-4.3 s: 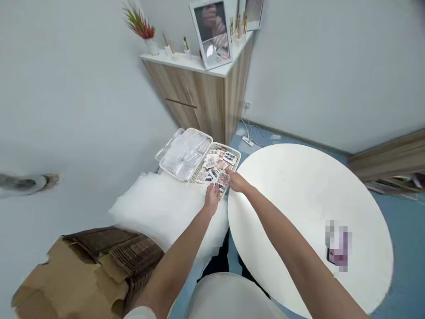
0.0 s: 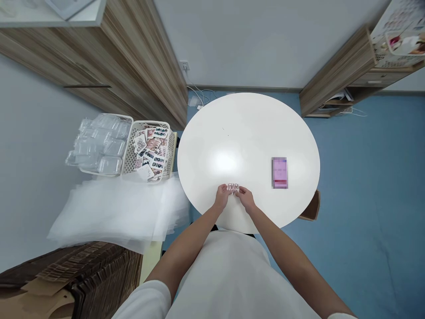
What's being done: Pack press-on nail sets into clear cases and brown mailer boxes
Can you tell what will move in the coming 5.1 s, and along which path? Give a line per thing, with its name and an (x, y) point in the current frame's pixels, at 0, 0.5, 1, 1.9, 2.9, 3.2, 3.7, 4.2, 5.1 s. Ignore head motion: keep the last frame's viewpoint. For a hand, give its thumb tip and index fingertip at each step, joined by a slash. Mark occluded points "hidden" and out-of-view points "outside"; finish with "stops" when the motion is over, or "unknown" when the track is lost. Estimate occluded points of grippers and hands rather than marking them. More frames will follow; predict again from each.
pink press-on nail card: (233, 189) (213, 167) stops
clear hinged plastic case: hidden hidden hidden hidden hidden (81, 150) (87, 150) (207, 193) (246, 214)
left hand: (231, 192)/(226, 185) (207, 168)/(204, 164) (207, 170)/(203, 165) (140, 174)/(137, 169) (36, 153)/(56, 149) unknown
right hand: (237, 193)/(236, 187) (218, 174)/(218, 165) (216, 178)/(219, 165) (167, 170)/(165, 166) (89, 154)/(81, 141) (88, 150)/(93, 137) (97, 157)/(95, 138) (212, 208)/(208, 184) (249, 232)/(243, 202)

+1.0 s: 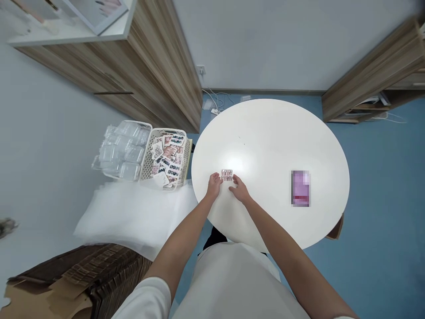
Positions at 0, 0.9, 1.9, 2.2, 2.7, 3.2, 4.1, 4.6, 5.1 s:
clear hinged plastic case: hidden hidden hidden (106, 156) (111, 158) (224, 212) (267, 240) (262, 241) (266, 237)
left hand: (221, 180)/(218, 173) (157, 183)/(155, 177) (69, 159)/(85, 154) unknown
right hand: (230, 189)/(234, 174) (183, 182)/(181, 176) (112, 162)/(106, 148) (112, 156)/(117, 143) (120, 166)/(119, 147) (229, 229)/(226, 202) (270, 261)/(263, 224) (267, 263)/(259, 232) (270, 260)/(263, 228)

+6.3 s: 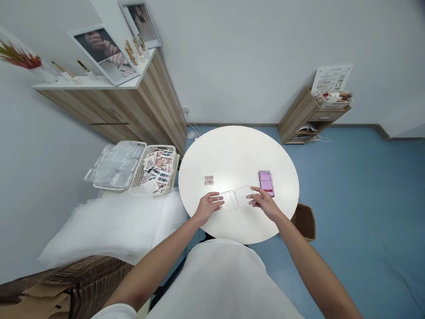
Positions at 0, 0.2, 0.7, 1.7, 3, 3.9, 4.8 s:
clear hinged plastic case: (236, 198) (234, 199) (234, 193) (232, 181) stops
left hand: (222, 202)/(219, 195) (220, 199)/(217, 191) (226, 200)/(224, 199) (226, 193)/(226, 193) (199, 181)/(199, 180) (201, 181)/(204, 182) (204, 183)/(202, 181)
right hand: (253, 195)/(250, 188) (252, 201)/(250, 190) (246, 183)/(242, 181) (239, 171)/(234, 171) (214, 188)/(216, 179) stops

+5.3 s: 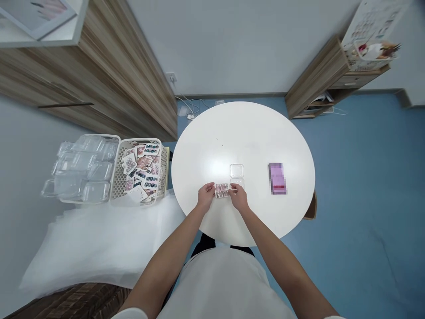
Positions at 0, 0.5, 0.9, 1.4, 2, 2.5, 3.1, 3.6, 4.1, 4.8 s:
pink press-on nail card: (222, 191) (242, 192) (242, 186) (240, 190) (240, 190) (240, 190) (246, 210) (255, 226) (254, 225) (223, 193)
clear hinged plastic case: (236, 175) (236, 175) (236, 175) (236, 175) (236, 175) (237, 184) (245, 206) (255, 224) (254, 224) (223, 193)
left hand: (217, 188)/(215, 184) (237, 195)/(234, 184) (237, 190)/(233, 181) (235, 193)/(230, 183) (231, 201)/(229, 191) (229, 197)/(228, 194) (238, 209)/(236, 206) (248, 229)/(243, 220) (248, 231)/(241, 222) (221, 201)/(215, 193)
right hand: (230, 190)/(229, 186) (247, 196)/(246, 189) (244, 191)/(243, 184) (247, 194)/(248, 184) (246, 189)/(247, 182) (244, 179)/(244, 173) (256, 209)/(251, 199) (267, 230)/(268, 204) (261, 232)/(256, 223) (228, 198)/(230, 189)

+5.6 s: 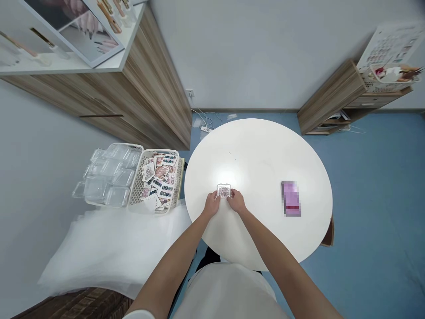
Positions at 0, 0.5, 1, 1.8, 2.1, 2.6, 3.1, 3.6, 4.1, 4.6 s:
white foam wrap sheet: hidden hidden (111, 254) (155, 226) (233, 217) (292, 204) (256, 187) (253, 200) stops
left hand: (219, 196)/(220, 193) (216, 207)/(213, 200) (161, 244)/(153, 233) (150, 231)/(146, 224) (228, 201)/(213, 173) (293, 185)/(296, 152) (249, 191)/(242, 173) (250, 221)/(249, 207) (233, 217)/(229, 206) (219, 194)/(219, 192)
right hand: (228, 198)/(228, 191) (233, 198)/(238, 185) (154, 238)/(152, 232) (198, 212)/(191, 209) (277, 247)/(279, 238) (288, 258)/(291, 244) (264, 254)/(264, 236) (268, 235)/(264, 223) (253, 217)/(250, 209) (231, 207)/(231, 192)

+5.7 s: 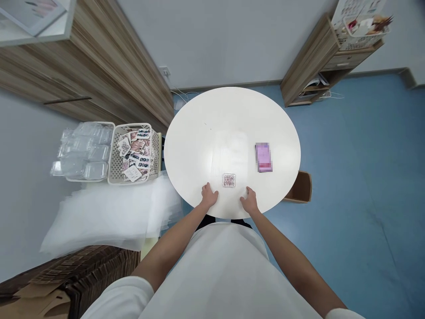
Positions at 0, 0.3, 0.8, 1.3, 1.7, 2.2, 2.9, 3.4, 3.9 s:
left hand: (217, 192)/(209, 184) (219, 191)/(213, 187) (218, 190)/(211, 184) (219, 187)/(217, 185) (224, 202)/(225, 200) (223, 190)/(230, 182) (225, 196)/(230, 186) (222, 184)/(222, 170) (223, 191)/(226, 178)
right hand: (243, 198)/(247, 187) (241, 195)/(247, 186) (248, 192)/(245, 187) (229, 194)/(228, 188) (231, 185)/(229, 186) (233, 183)/(229, 185) (233, 193)/(229, 189) (231, 178)/(228, 173) (230, 177)/(229, 174)

